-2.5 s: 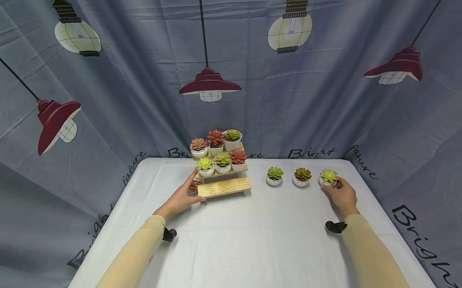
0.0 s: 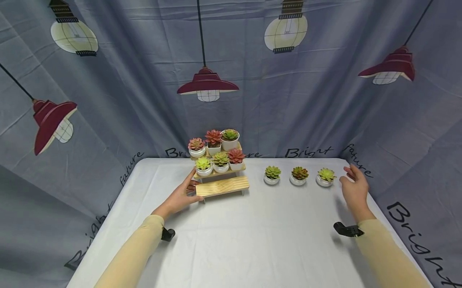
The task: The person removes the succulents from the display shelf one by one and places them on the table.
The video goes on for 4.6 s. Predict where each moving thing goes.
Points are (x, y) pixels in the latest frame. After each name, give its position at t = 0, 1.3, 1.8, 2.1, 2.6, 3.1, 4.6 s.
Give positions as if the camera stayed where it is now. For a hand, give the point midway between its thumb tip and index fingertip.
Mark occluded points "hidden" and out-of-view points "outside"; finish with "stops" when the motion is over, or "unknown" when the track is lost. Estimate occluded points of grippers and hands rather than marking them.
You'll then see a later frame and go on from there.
right hand: (354, 171) (273, 159) (256, 160) (250, 162) (245, 162) stops

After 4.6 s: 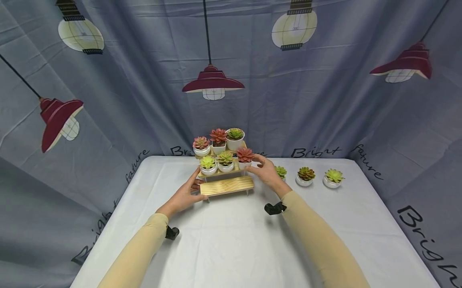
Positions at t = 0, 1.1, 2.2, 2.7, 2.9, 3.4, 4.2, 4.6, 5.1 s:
red succulent in square white pot: (245, 158) (266, 166) (277, 190) (278, 197) (278, 197) (279, 199) stops
right hand: (251, 161) (273, 169) (284, 192) (285, 199) (286, 200) (286, 202) stops

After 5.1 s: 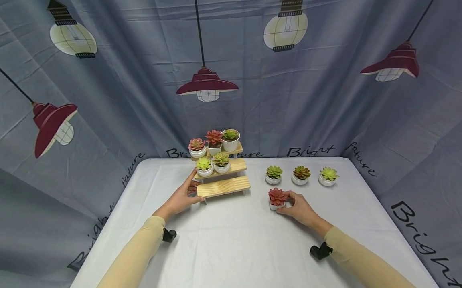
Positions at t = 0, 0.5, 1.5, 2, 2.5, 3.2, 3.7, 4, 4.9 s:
right hand: (282, 204) (286, 201) (290, 178) (276, 171) (259, 170) (246, 168) (239, 166) (235, 166) (233, 166)

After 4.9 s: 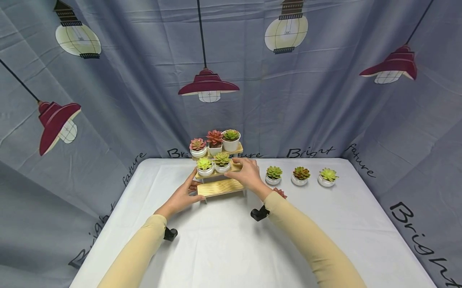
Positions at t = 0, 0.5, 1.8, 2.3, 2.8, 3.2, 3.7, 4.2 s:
olive green succulent in round white pot: (222, 162) (222, 162) (222, 162) (222, 162) (222, 162) (225, 161) (229, 160) (241, 160)
right hand: (233, 166) (231, 166) (228, 165) (228, 165) (227, 165) (230, 164) (235, 163) (247, 161)

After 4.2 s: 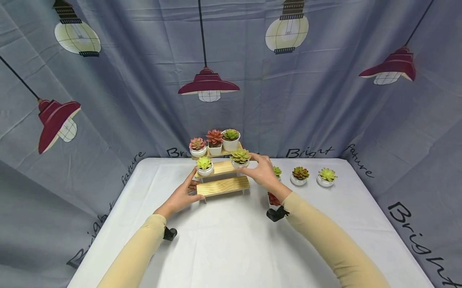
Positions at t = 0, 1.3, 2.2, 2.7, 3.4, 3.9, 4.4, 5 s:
olive green succulent in round white pot: (241, 159) (286, 169) (300, 186) (304, 194) (306, 199) stops
right hand: (247, 161) (294, 170) (309, 187) (311, 195) (314, 201) stops

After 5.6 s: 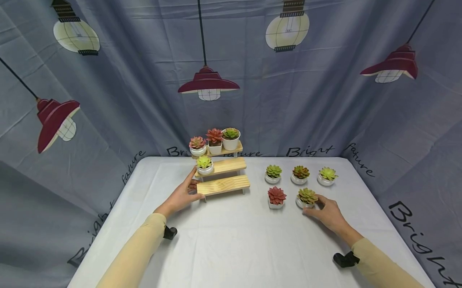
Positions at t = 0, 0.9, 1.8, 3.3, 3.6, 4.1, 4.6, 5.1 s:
right hand: (314, 203) (328, 183) (256, 164) (217, 167) (214, 166) (211, 166) stops

